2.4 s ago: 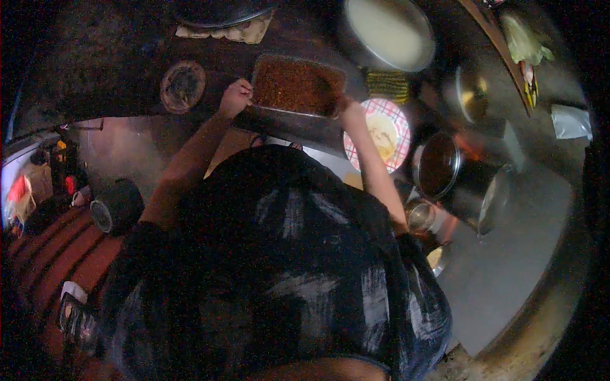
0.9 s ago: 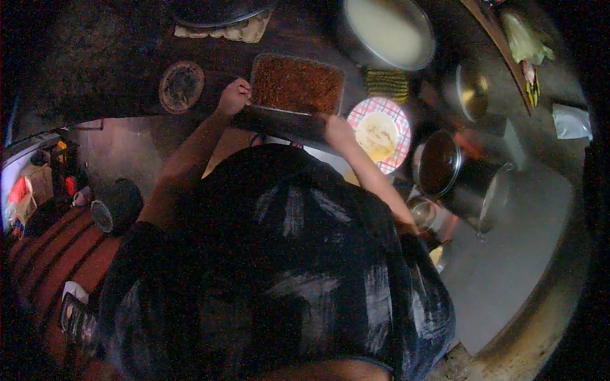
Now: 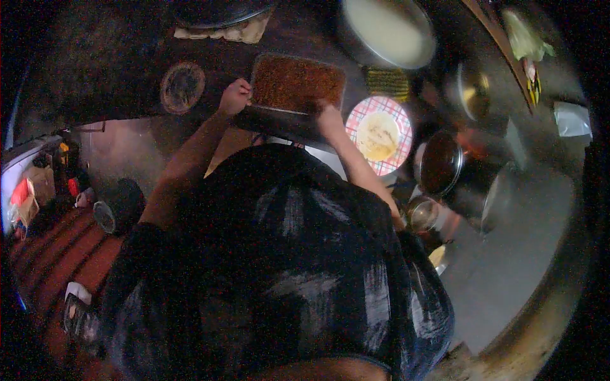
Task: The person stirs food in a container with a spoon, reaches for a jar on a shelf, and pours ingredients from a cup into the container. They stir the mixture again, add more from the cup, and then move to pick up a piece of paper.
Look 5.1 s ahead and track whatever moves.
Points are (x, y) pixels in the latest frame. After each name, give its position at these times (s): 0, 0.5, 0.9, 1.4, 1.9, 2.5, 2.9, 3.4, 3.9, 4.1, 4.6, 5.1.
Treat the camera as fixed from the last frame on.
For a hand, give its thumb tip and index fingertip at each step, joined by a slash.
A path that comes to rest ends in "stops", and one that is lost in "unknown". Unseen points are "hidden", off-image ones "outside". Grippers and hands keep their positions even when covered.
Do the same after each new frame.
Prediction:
metal spoon: (315, 99) (336, 106) (316, 103) (328, 108) (335, 96) (328, 95) (324, 101) (326, 100) (324, 112) (321, 111) (327, 106) (319, 121)
left hand: (249, 89)/(248, 85) (244, 93)/(244, 90) (242, 97)/(245, 92) (239, 99)/(241, 94) (239, 98)/(241, 95) (239, 100)/(241, 96) (240, 100)/(240, 95) (240, 102)/(239, 98) (240, 105)/(238, 101) (240, 105)/(238, 100) (237, 107)/(238, 102) (238, 109)/(237, 105)
right hand: (319, 109)/(317, 101) (349, 124)/(347, 117) (323, 115)/(320, 103) (335, 119)/(334, 112) (343, 110)/(344, 104) (339, 110)/(338, 107) (330, 107)/(328, 106) (334, 109)/(337, 111) (336, 115)/(334, 118) (326, 116)/(325, 116) (336, 117)/(336, 116) (328, 130)/(328, 131)

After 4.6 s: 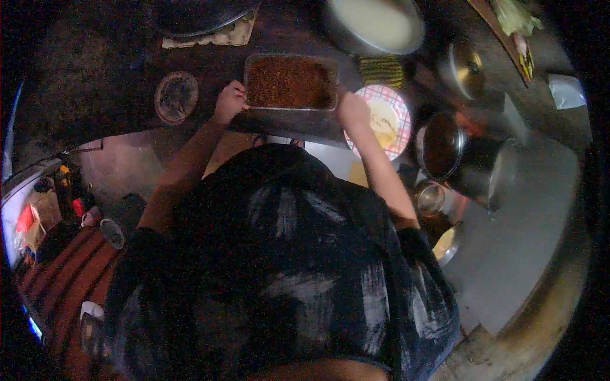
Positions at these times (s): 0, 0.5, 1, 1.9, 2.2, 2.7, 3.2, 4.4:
metal spoon: (331, 87) (324, 104) (321, 105) (329, 90) (330, 95) (322, 107) (313, 107) (310, 108)
right hand: (341, 97)/(341, 97) (334, 112)/(334, 114) (329, 111)/(329, 110) (339, 98)/(337, 95) (344, 103)/(340, 97) (335, 112)/(334, 114) (326, 109)/(320, 105) (336, 121)/(328, 113)

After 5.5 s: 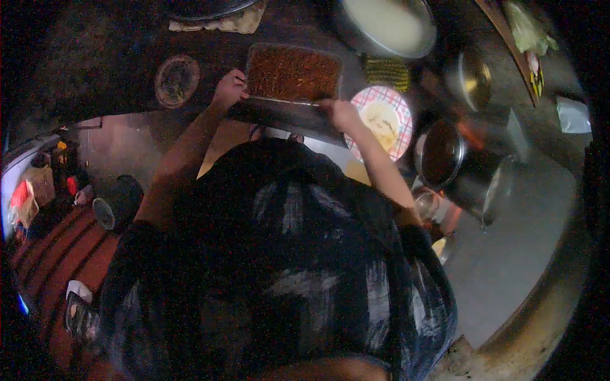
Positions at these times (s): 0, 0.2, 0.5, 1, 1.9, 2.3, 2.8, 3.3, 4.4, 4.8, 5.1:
metal spoon: (312, 101) (309, 101) (319, 102) (317, 90) (297, 75) (304, 81) (327, 68) hidden hidden hidden hidden
left hand: (243, 82)/(244, 77) (243, 82)/(244, 77) (244, 83)/(243, 79) (245, 82)/(244, 77) (246, 81)/(244, 77) (246, 85)/(244, 84) (220, 79)/(223, 74) (210, 84)/(205, 82) (183, 130)/(176, 124) (186, 139)/(185, 137) (183, 133)/(184, 132)
right hand: (332, 108)/(322, 102) (331, 111)/(320, 101) (338, 113)/(329, 102) (332, 99)/(326, 92) (314, 81)/(305, 75) (322, 91)/(314, 85) (339, 67)/(341, 69) outside unknown

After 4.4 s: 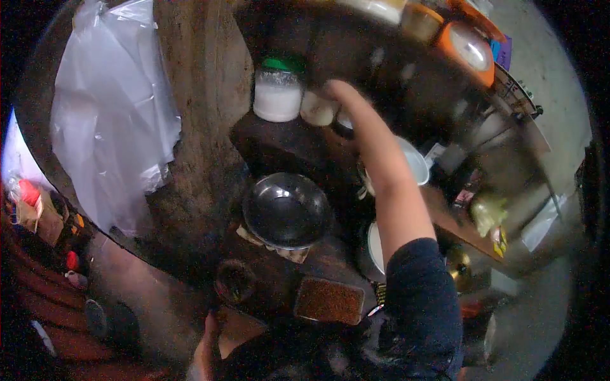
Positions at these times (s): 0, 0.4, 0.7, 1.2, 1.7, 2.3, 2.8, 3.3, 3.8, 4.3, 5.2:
cream plastic cup: (318, 109) (318, 109) (318, 109) (318, 109) (318, 109) (318, 109) (320, 111) (290, 174) (252, 259) (290, 308) (312, 295)
round cream lid: (320, 91) (320, 86) (329, 77) (498, 22) hidden hidden hidden hidden hidden hidden hidden
left hand: (222, 315)/(216, 307) (222, 322)/(219, 320) (222, 317)/(220, 316) (228, 301)/(226, 299) (237, 307)/(234, 304) (301, 148)/(298, 144) (321, 88)/(320, 96) (304, 110)/(310, 112) (242, 269)/(245, 259) (287, 314)/(273, 298) (319, 299)/(299, 279)
right hand: (321, 90)/(322, 87) (318, 83)/(319, 80) (344, 74)/(343, 65) (502, 11)/(507, 15) (495, 15)/(500, 20) (534, 130)/(538, 113) (465, 324)/(468, 321) (372, 325)/(374, 314) (369, 318)/(371, 319) (365, 318)/(368, 316) (377, 321)/(370, 314)

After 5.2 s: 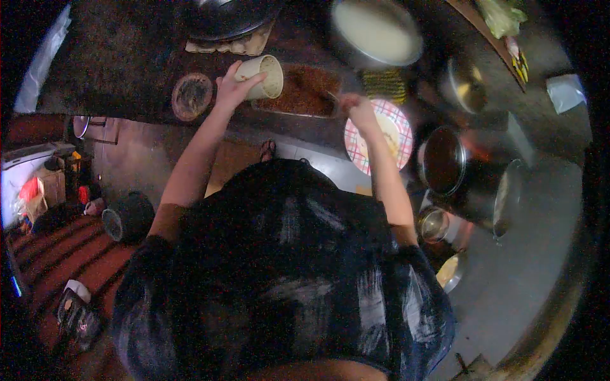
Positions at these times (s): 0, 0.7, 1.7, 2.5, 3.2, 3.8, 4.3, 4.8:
metal spoon: (332, 97) (290, 85) (286, 81) (285, 86) (337, 81) (329, 102) (322, 85) (345, 109)
cream plastic cup: (259, 78) (271, 76) (272, 79) (267, 80) (254, 81) (258, 82) (265, 77) (263, 74)
left hand: (261, 76)/(239, 62) (266, 71)/(250, 63) (255, 72)/(251, 66) (260, 75)/(247, 67) (245, 75)/(232, 70) (253, 76)/(235, 69) (267, 73)/(244, 61) (262, 69)/(243, 62)
right hand: (350, 105)/(340, 97) (301, 79)/(301, 81) (304, 82)/(302, 82) (298, 89)/(293, 91) (348, 88)/(341, 76) (338, 103)/(335, 100) (339, 93)/(331, 89) (357, 117)/(356, 116)

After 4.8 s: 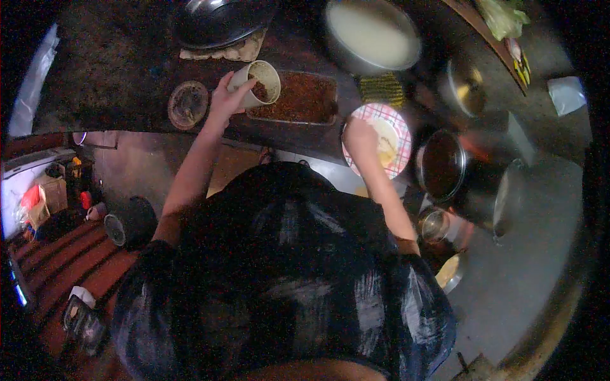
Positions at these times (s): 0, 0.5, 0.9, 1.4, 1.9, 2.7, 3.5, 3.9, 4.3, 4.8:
metal spoon: (340, 117) (322, 115) (323, 112) (291, 98) (327, 109) (326, 97) (292, 93) (291, 85) (302, 89) (323, 92)
cream plastic cup: (255, 85) (255, 87) (255, 87) (271, 88) (253, 85) (255, 86) (271, 81) (277, 89) (275, 87) (254, 87)
left hand: (254, 81)/(235, 72) (252, 83)/(232, 75) (253, 83)/(232, 75) (268, 84)/(248, 73) (240, 81)/(231, 77) (250, 81)/(233, 73) (260, 77)/(248, 71) (262, 85)/(254, 80) (261, 82)/(253, 77) (235, 85)/(240, 82)
right hand: (352, 126)/(352, 124) (331, 120)/(327, 115) (334, 116)/(330, 112) (315, 108)/(309, 99) (336, 114)/(338, 114) (339, 101)/(336, 98) (307, 88)/(296, 89) (310, 89)/(304, 84) (317, 93)/(310, 88) (335, 97)/(336, 100)

